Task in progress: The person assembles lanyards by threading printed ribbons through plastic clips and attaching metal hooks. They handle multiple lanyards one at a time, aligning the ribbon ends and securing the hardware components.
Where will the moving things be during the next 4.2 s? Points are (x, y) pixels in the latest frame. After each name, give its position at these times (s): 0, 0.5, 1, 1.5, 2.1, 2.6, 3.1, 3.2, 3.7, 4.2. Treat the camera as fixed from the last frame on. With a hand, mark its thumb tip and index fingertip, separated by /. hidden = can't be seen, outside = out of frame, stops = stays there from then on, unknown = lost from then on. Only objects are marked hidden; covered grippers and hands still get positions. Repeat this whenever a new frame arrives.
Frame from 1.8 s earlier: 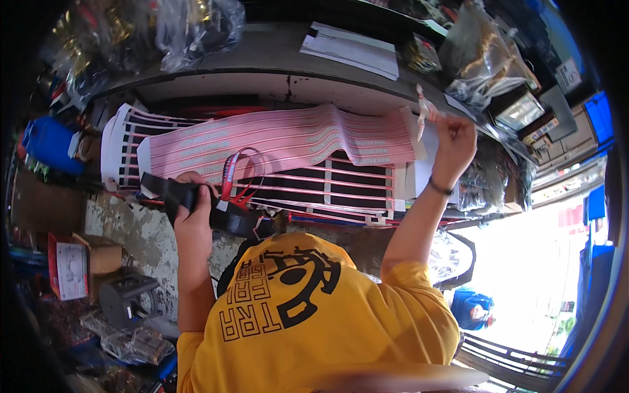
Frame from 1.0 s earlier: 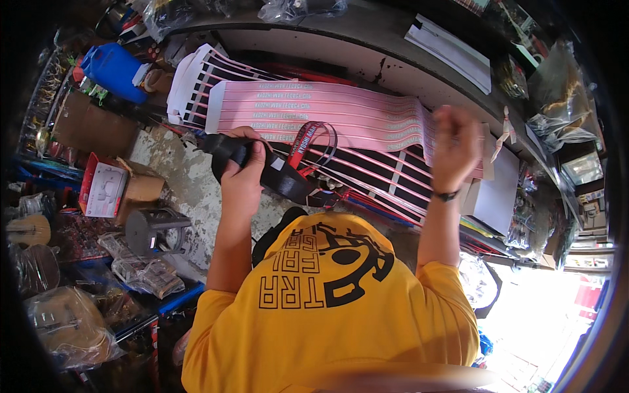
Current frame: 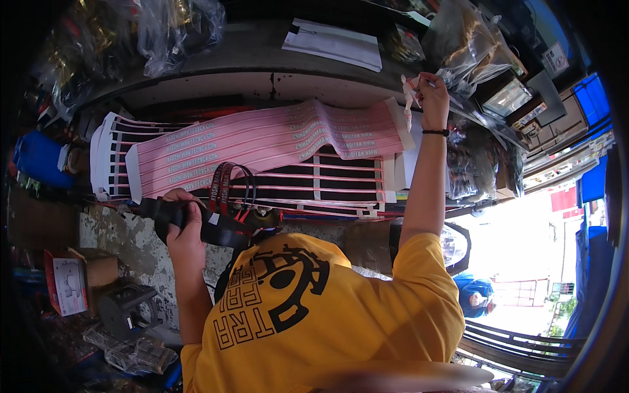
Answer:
bundle of black and red lanyard ribbons: (211, 218) (211, 214) (210, 210) (202, 220) stops
short masking tape scrap: (425, 84) (408, 85) hidden hidden hidden hidden hidden hidden hidden hidden
left hand: (193, 202)/(188, 198) (191, 199)/(186, 194) (198, 193)/(193, 187) (188, 202)/(182, 197) (189, 212)/(181, 199) (205, 213)/(194, 199) (212, 213)/(193, 203) (212, 213)/(192, 205) (216, 218)/(202, 209) (220, 212)/(207, 205)
right hand: (420, 78)/(419, 77) (415, 82)/(415, 74) (411, 105)/(408, 86) (262, 176)/(256, 169) (216, 214)/(212, 208) (224, 211)/(223, 202) (230, 217)/(228, 206) (230, 218)/(227, 206) (235, 211)/(229, 205) (240, 210)/(233, 205)

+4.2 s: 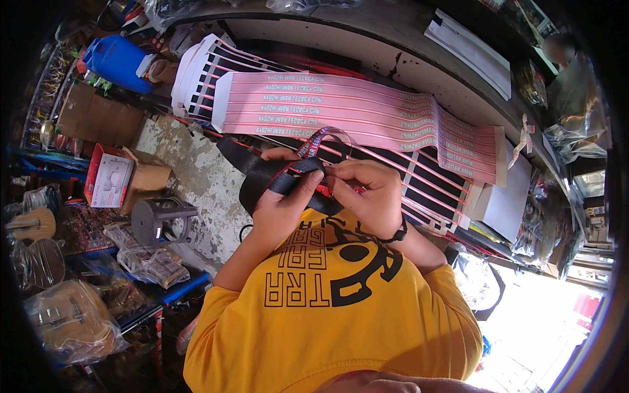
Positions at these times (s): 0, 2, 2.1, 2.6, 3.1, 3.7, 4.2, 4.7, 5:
bundle of black and red lanyard ribbons: (290, 174) (304, 178) (304, 178) (320, 172) (318, 174) (285, 164) (263, 155) (269, 163) (311, 168)
small masking tape scrap: hidden hidden hidden (352, 163) (511, 133) hidden hidden hidden hidden
red-stained masking tape strip: hidden hidden hidden hidden hidden hidden (324, 194) (327, 177) (302, 157)
left hand: (319, 176)/(307, 163) (329, 179)/(316, 168) (330, 179)/(316, 168) (334, 171)/(314, 159) (317, 168)/(294, 151) (264, 140)/(250, 114) (207, 115)/(214, 98) (177, 166)/(187, 165) (284, 201)/(287, 201)
right hand: (339, 181)/(333, 173) (346, 178)/(349, 172) (347, 177)/(349, 172) (361, 157)/(361, 156) (509, 142)/(510, 144) (523, 140)/(524, 123) (329, 191)/(324, 180) (332, 161)/(318, 149) (309, 137)/(293, 125)

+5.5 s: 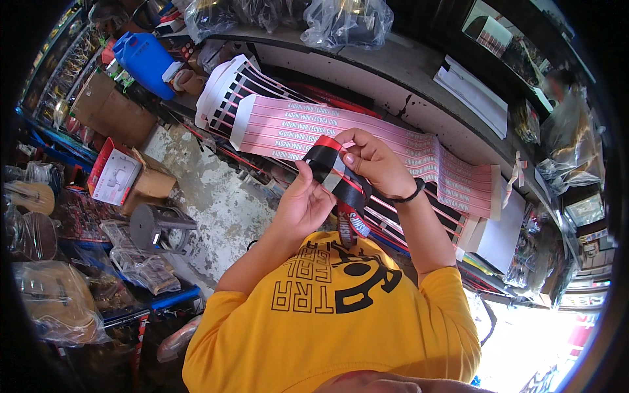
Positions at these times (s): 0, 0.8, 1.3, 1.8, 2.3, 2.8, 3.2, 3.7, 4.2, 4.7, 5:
bundle of black and red lanyard ribbons: (336, 177) (317, 171) (313, 170) (309, 170) (305, 173) (308, 178) (325, 193) (340, 202) (340, 193) (347, 190) (340, 192)
red-stained masking tape strip: (334, 174) (332, 175) (333, 170) (332, 193) (341, 185) (354, 177) (380, 167) (353, 170) (371, 166) (387, 162) (376, 169)
left hand: (291, 158)/(331, 154) (299, 147)/(324, 150) (297, 150)/(324, 153) (320, 166)/(327, 167) (314, 175)/(320, 171) (312, 183)/(312, 166) (307, 183)/(318, 169) (332, 166)/(348, 176) (327, 172)/(337, 173) (347, 205)/(345, 188) (308, 167)/(326, 179)
right hand: (343, 157)/(332, 144) (335, 202)/(339, 186) (337, 194)/(340, 184) (335, 198)/(335, 190) (353, 183)/(351, 179) (378, 170)/(374, 169) (398, 152)/(392, 153) (369, 158)/(365, 158) (393, 158)/(385, 155) (415, 153)/(408, 153) (398, 156)/(393, 158)

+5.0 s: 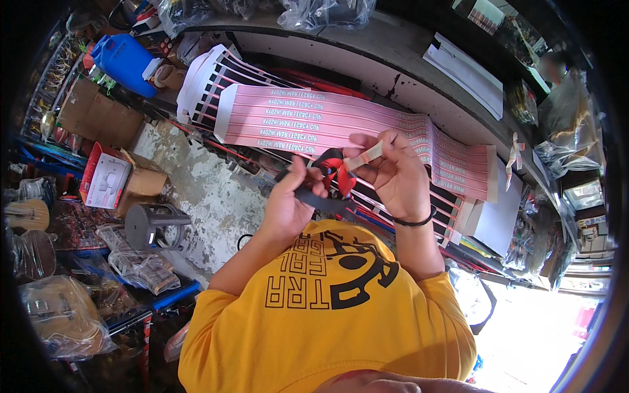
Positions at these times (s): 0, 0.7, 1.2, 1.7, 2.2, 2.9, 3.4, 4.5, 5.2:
bundle of black and red lanyard ribbons: (326, 182) (317, 178) (343, 186) (338, 186) (350, 183) (348, 171) (344, 177) (364, 168) (339, 186)
red-stained masking tape strip: (364, 157) (365, 169) (383, 157) (387, 155) (429, 146) (419, 147) (412, 146) (449, 137) (547, 186)
left hand: (291, 158)/(311, 169) (316, 177)/(319, 175) (342, 171)/(342, 170) (342, 168)/(336, 178) (335, 158)/(335, 151) (356, 156)/(346, 145) (331, 152)/(335, 145) (381, 162)/(373, 133) (340, 175)/(336, 149)
right hand: (387, 142)/(381, 145) (407, 146)/(400, 148) (411, 129)/(402, 132) (430, 134)/(425, 134) (464, 127)/(456, 124) (478, 136)/(473, 134) (484, 137)/(476, 133) (509, 132)/(501, 128) (563, 197)/(560, 192)

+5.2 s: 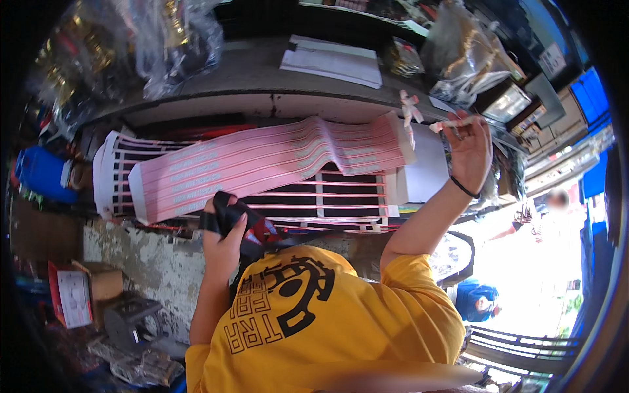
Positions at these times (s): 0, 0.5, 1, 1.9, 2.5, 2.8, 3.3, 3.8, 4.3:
bundle of black and red lanyard ribbons: (246, 226) (249, 227) (250, 227) (230, 208) (213, 211) (224, 168) (243, 122) (240, 165) (235, 170)
red-stained masking tape strip: (454, 123) (407, 101) hidden hidden hidden hidden hidden hidden hidden
red-stained masking tape strip: hidden hidden hidden (267, 221) (256, 201) (254, 152) (333, 105) (294, 159) (297, 169)
left hand: (242, 216)/(228, 194) (242, 222)/(228, 196) (229, 209)/(217, 185) (189, 176)/(191, 160) (129, 217)/(128, 186) (152, 213)/(139, 187) (166, 180)/(169, 163) (284, 159)/(286, 138) (292, 148)/(290, 149)
right hand: (476, 123)/(471, 120) (410, 93)/(413, 82) (402, 79)/(402, 77) (257, 190)/(245, 185) (259, 198)/(252, 184) (258, 137)/(247, 113) (340, 94)/(333, 70) (300, 152)/(300, 146) (303, 150)/(301, 147)

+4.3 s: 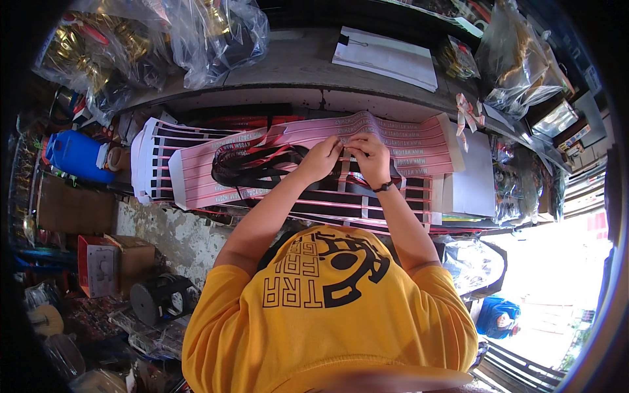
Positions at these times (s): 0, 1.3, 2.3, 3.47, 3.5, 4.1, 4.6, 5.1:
bundle of black and red lanyard ribbons: (280, 164) (289, 168) (298, 164) (300, 170) (300, 170) (295, 167) (287, 162) (282, 163)
red-stained masking tape strip: (345, 167) (368, 166) (382, 163) (399, 157) (399, 157) (387, 148) (370, 155) (371, 159)
left hand: (341, 145)/(338, 146) (359, 174)/(364, 163) (343, 143)/(336, 133) (350, 149)/(343, 154) (355, 153)/(345, 154) (350, 162)/(350, 160) (350, 159)/(353, 159) (340, 151)/(339, 151)
right hand: (352, 149)/(350, 145) (379, 140)/(377, 137) (407, 149)/(406, 144) (421, 151)/(419, 147) (419, 150)/(417, 146) (423, 142)/(422, 139) (402, 149)/(399, 146) (413, 156)/(409, 154)

